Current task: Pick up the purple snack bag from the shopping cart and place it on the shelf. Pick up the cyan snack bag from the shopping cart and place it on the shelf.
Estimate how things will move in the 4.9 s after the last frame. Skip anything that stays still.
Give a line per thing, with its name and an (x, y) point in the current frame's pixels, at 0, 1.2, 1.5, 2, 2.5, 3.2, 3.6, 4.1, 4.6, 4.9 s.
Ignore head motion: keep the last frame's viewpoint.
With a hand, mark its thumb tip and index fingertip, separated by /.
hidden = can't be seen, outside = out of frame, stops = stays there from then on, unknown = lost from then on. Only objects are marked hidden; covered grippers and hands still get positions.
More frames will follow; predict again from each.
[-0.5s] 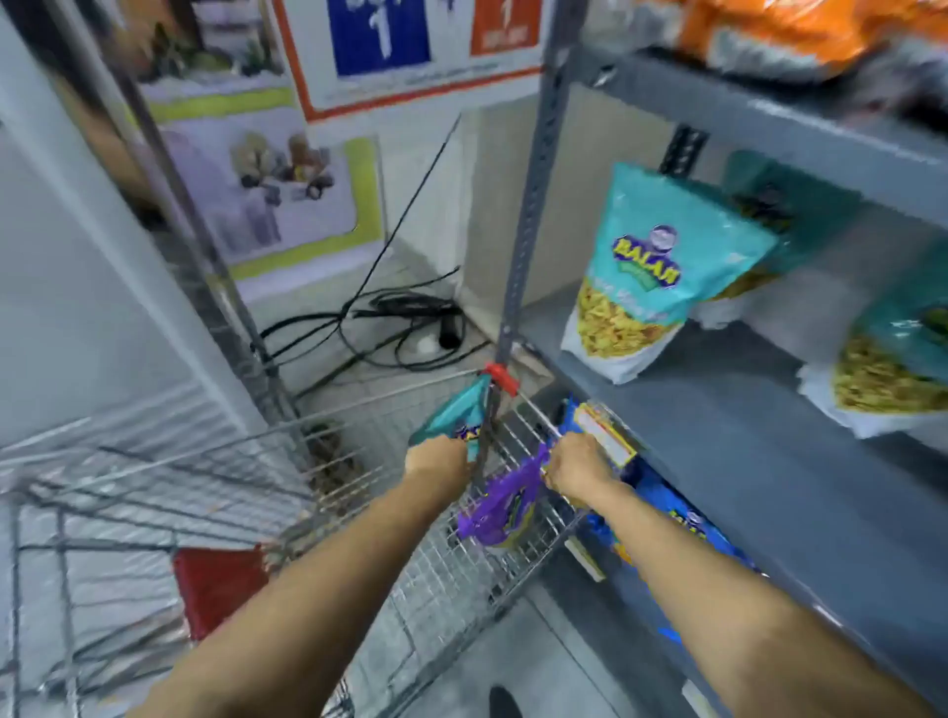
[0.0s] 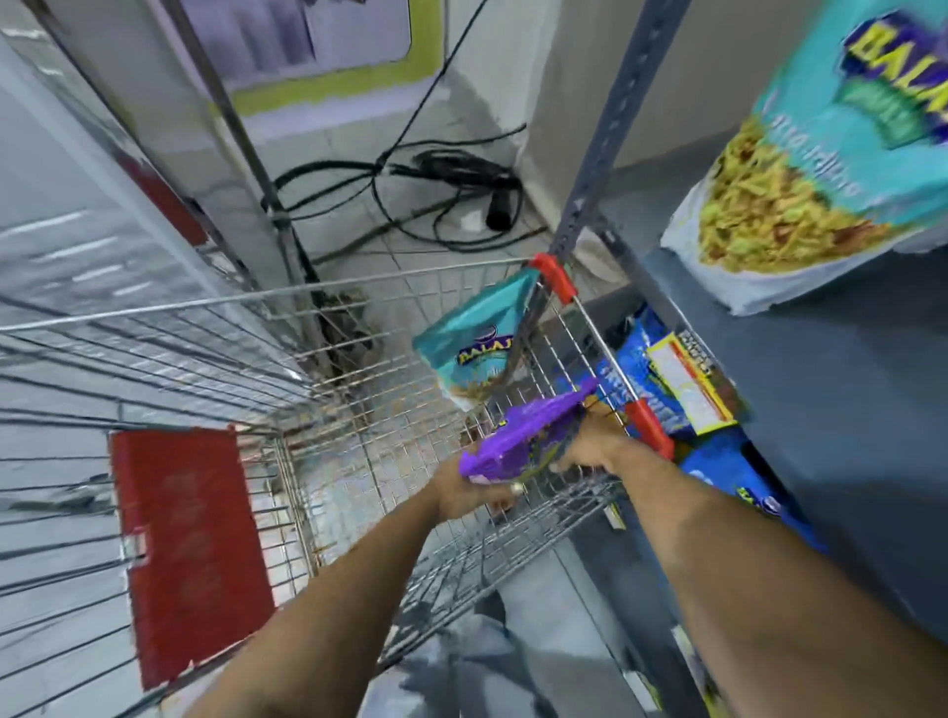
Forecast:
purple Balaji Aloo Sev snack bag: (527, 441) (909, 439) outside outside outside stops
cyan Balaji Khatta Mitha snack bag: (480, 343) (480, 343) (480, 343) (480, 343) (480, 343) (478, 340) (462, 341) (540, 314) outside outside
left hand: (529, 488)/(504, 476) outside/(791, 411) outside outside outside (471, 376)/(441, 359) (446, 328)/(448, 328) (529, 223)/(550, 231) outside outside
right hand: (551, 473)/(561, 435) (924, 491)/(935, 480) outside outside outside (502, 403)/(515, 347) (475, 368)/(493, 329) (552, 339)/(576, 296) outside outside

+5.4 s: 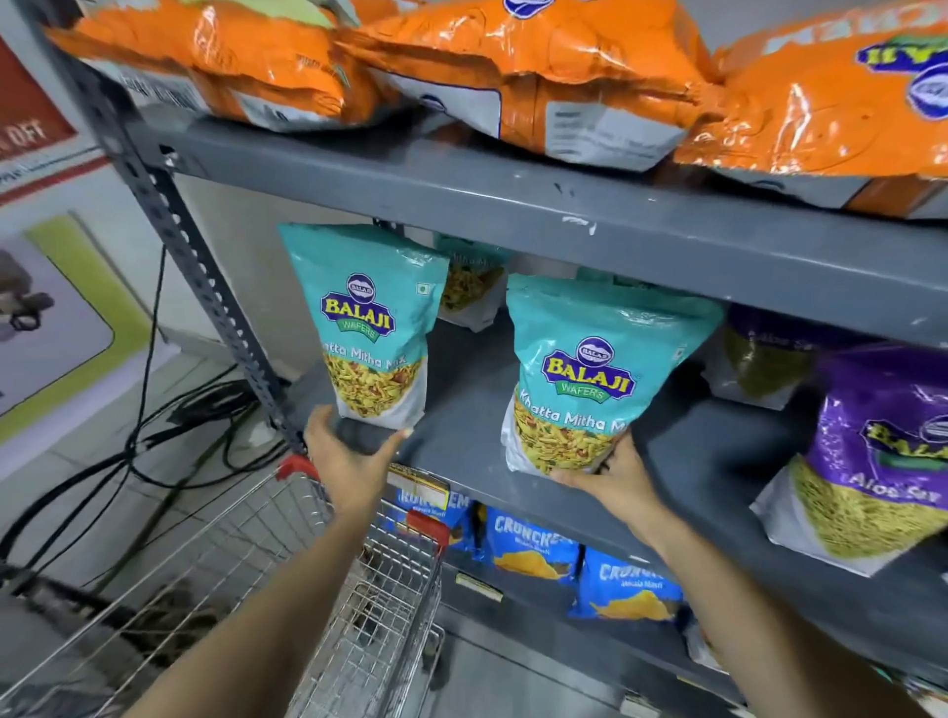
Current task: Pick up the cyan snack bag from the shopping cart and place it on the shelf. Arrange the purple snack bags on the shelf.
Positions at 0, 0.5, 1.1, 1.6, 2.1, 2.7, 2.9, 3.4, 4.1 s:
purple Balaji Aloo Sev snack bag: (881, 462) (881, 462) (881, 462) (881, 462) (881, 462) (862, 464) (846, 467) (832, 454) (825, 447)
cyan Balaji Khatta Mitha snack bag: (366, 326) (363, 326) (363, 326) (377, 365) stops
left hand: (407, 432)/(340, 410) (418, 415)/(349, 385) (416, 420)/(348, 386) (414, 451)/(385, 432) (816, 567)/(758, 498) (850, 571)/(779, 497) (832, 575)/(764, 497) (819, 561)/(758, 487) (809, 557)/(737, 475)
right hand: (549, 484)/(589, 423) (538, 472)/(589, 419) (537, 475)/(593, 422) (604, 496)/(652, 455) outside outside outside outside outside

